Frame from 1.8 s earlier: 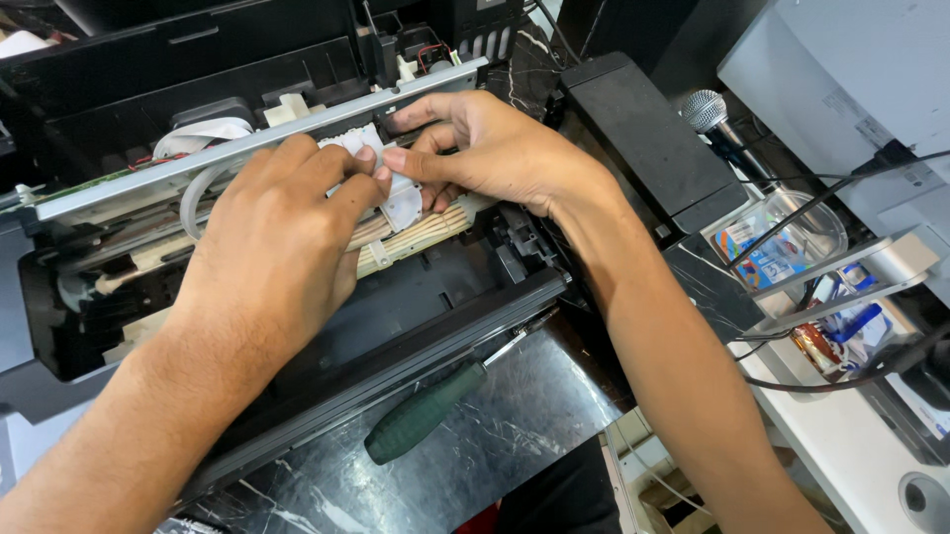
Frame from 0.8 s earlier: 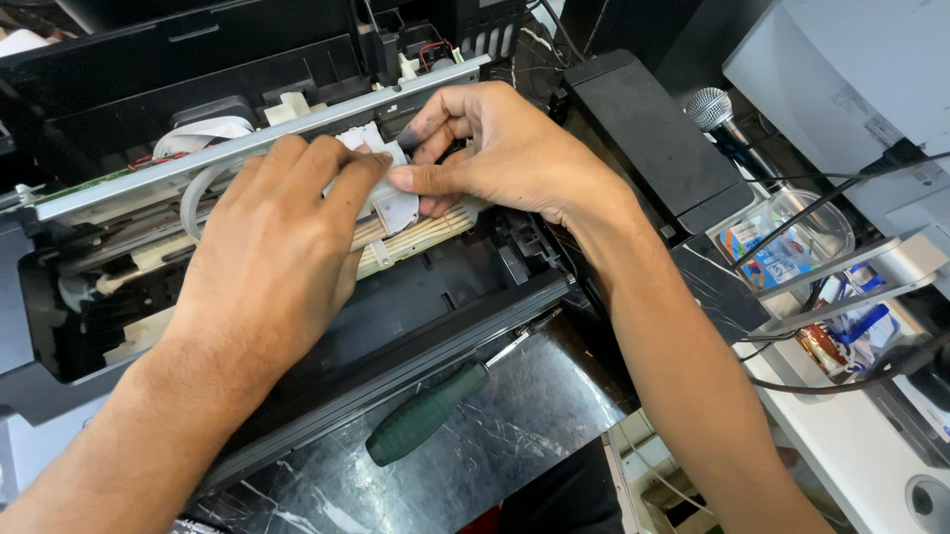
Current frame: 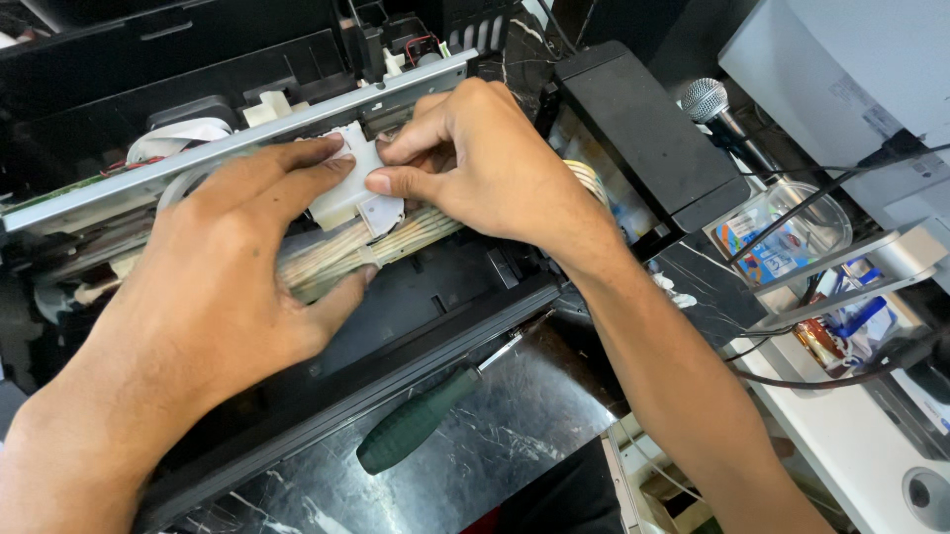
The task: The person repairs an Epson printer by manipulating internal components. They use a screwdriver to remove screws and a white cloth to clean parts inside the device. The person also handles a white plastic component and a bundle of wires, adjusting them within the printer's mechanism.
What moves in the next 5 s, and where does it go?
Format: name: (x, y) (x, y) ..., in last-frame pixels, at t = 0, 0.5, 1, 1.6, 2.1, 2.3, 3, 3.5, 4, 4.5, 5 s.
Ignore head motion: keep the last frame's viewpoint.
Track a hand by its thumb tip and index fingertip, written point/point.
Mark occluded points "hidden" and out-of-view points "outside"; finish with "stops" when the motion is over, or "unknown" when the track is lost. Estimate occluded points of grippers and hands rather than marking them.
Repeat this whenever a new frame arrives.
left hand: (352, 280)/(350, 161) (326, 262)/(353, 171) (331, 257)/(349, 175) (315, 254)/(325, 165) (304, 250)/(323, 185) (298, 264)/(326, 187) (331, 274)/(329, 136) (336, 274)/(283, 258) (312, 273)/(341, 184) (302, 264)/(346, 188) (296, 261)/(337, 193)
right hand: (369, 189)/(371, 177) (370, 196)/(396, 199) (367, 194)/(379, 193) (367, 189)/(384, 140) (365, 188)/(387, 170) (366, 188)/(387, 176) (360, 184)/(377, 152) (357, 189)/(377, 173) (356, 197)/(384, 190) (367, 193)/(384, 190) (359, 174)/(374, 152)

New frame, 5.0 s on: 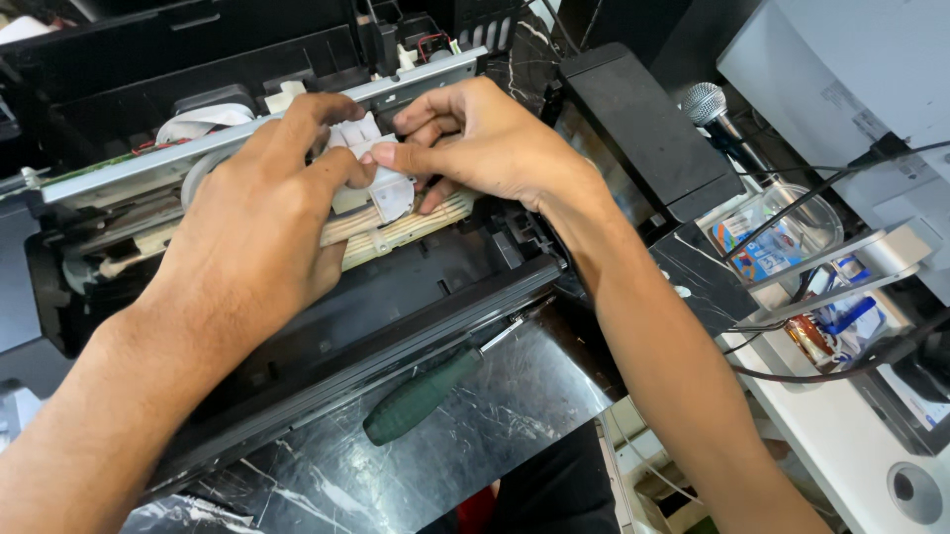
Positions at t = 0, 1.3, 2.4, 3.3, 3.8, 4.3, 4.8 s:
left hand: (314, 240)/(354, 177) (308, 204)/(381, 146) (288, 184)/(390, 163) (278, 189)/(379, 160) (297, 182)/(383, 155) (320, 169)/(377, 164) (278, 176)/(358, 171)
right hand: (376, 159)/(389, 141) (370, 178)/(388, 155) (369, 182)/(387, 176) (403, 171)/(400, 180) (403, 173)/(403, 176) (390, 175)/(397, 152) (379, 170)/(394, 153)

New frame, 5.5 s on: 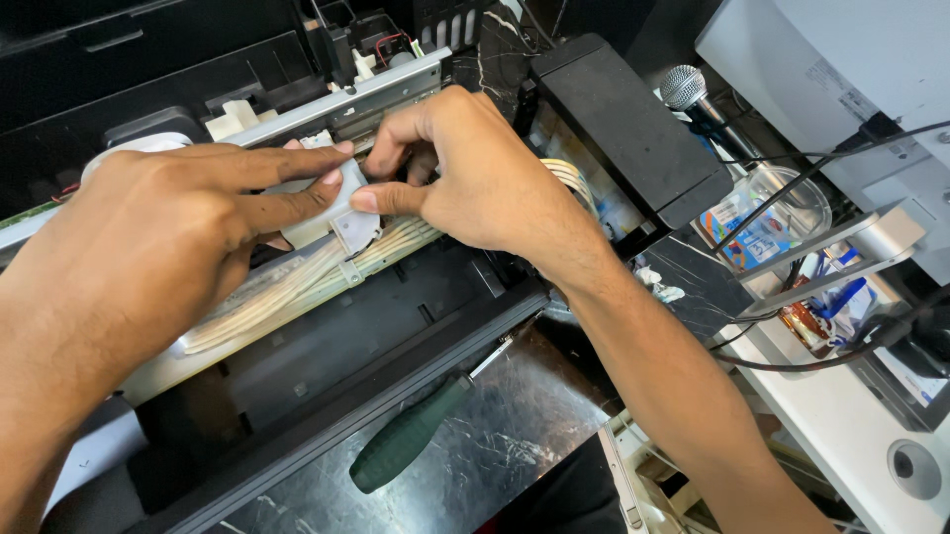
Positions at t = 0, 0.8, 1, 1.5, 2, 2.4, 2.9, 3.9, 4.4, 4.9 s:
left hand: (221, 229)/(332, 194) (231, 237)/(338, 198) (233, 226)/(335, 193) (269, 218)/(317, 172) (245, 222)/(347, 186) (200, 213)/(307, 150) (188, 237)/(297, 180) (242, 225)/(314, 186) (236, 229)/(346, 198) (236, 222)/(339, 187)
right hand: (350, 207)/(367, 188) (354, 212)/(349, 180) (352, 210)/(343, 184) (349, 212)/(349, 176) (349, 218)/(358, 197) (361, 214)/(355, 181) (347, 207)/(351, 152) (331, 210)/(355, 163) (331, 209)/(338, 188) (356, 200)/(346, 187)

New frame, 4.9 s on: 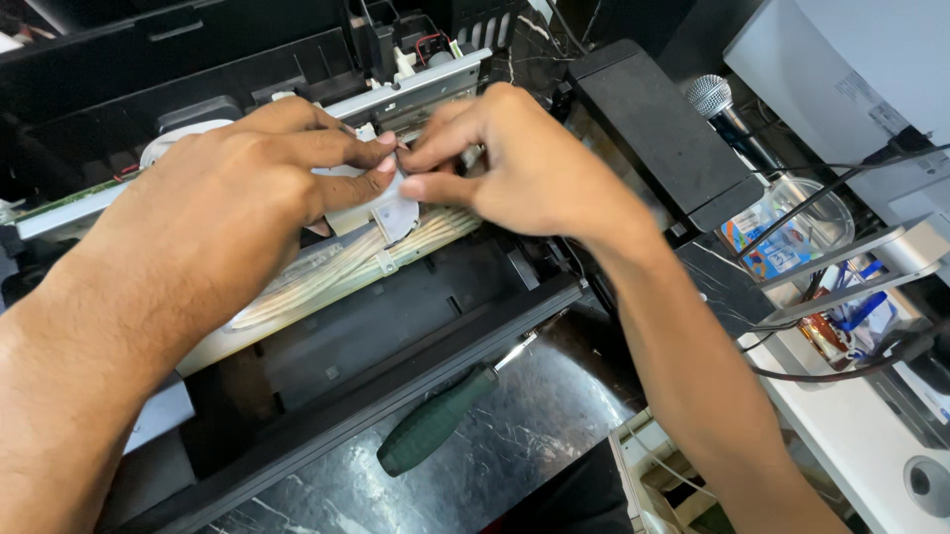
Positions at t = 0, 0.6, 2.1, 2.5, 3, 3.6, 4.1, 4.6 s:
left hand: (283, 211)/(381, 182) (268, 226)/(375, 188) (274, 218)/(357, 200) (266, 219)/(351, 203) (296, 233)/(341, 195) (367, 207)/(359, 138) (368, 196)/(362, 169) (377, 202)/(379, 152)
right hand: (400, 195)/(390, 182) (407, 192)/(409, 194) (383, 197)/(410, 176) (403, 208)/(411, 198) (397, 217)/(416, 195) (399, 215)/(419, 190) (413, 213)/(410, 193) (424, 206)/(409, 197)

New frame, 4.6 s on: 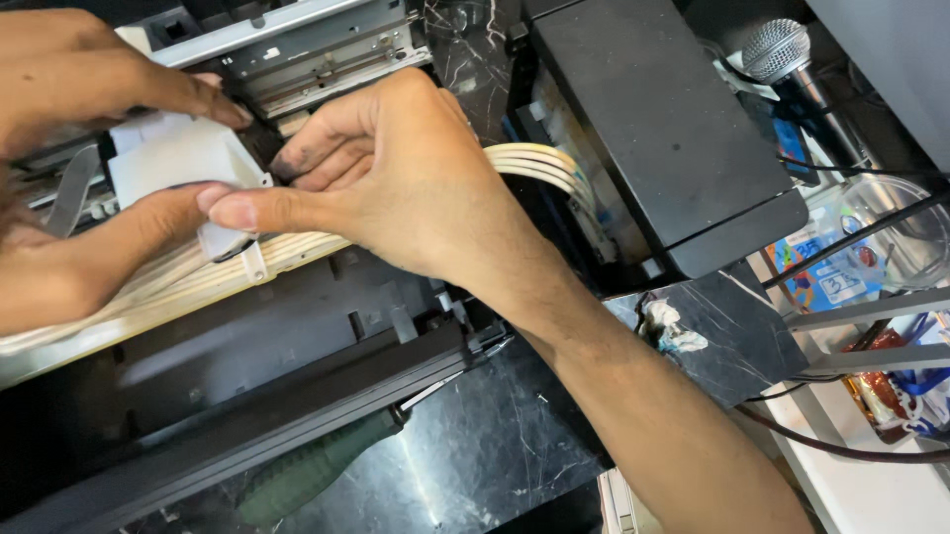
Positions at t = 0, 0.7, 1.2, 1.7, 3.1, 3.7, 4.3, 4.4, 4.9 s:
white plastic ink carriage cover: (186, 166) (181, 176) (186, 176) (187, 187) (190, 187) (193, 208) (191, 191) (195, 190) (212, 195)
left hand: (235, 188)/(244, 117) (235, 186)/(212, 146) (203, 215)/(171, 165) (222, 262)/(182, 144) (111, 212)/(214, 154) (101, 210)/(209, 163) (31, 180)/(202, 180) (132, 226)/(217, 171) (212, 263)/(202, 197)
right hand: (219, 217)/(269, 185) (211, 220)/(276, 187) (183, 141)/(235, 151) (195, 145)/(240, 162) (221, 159)/(261, 148) (220, 171)/(260, 158) (223, 155)/(266, 142) (225, 165)/(260, 150) (233, 181)/(257, 154)

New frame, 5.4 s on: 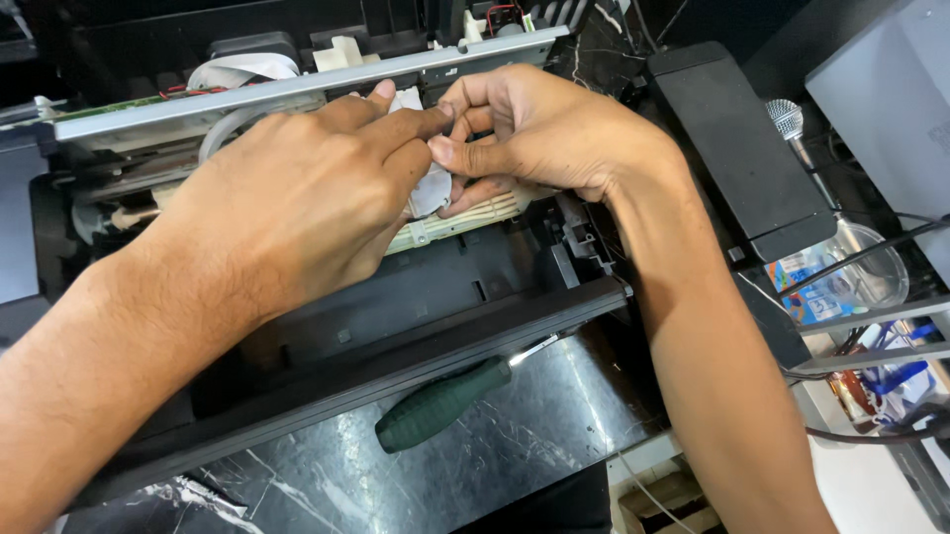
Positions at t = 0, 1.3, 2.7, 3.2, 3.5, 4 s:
white plastic ink carriage cover: (416, 163) (393, 134) (401, 139) stops
small black plastic clip: hidden hidden (659, 213) (645, 303) (637, 292) (705, 298)
left hand: (379, 196)/(414, 144) (408, 212)/(437, 190) (616, 256)/(623, 219) (631, 384)/(637, 362) (599, 368)/(610, 357) (610, 367)/(610, 343)
right hand: (431, 157)/(435, 145) (436, 180)/(421, 111) (648, 254)/(655, 232) (643, 307)/(663, 286) (634, 308)/(648, 296) (704, 326)/(717, 307)

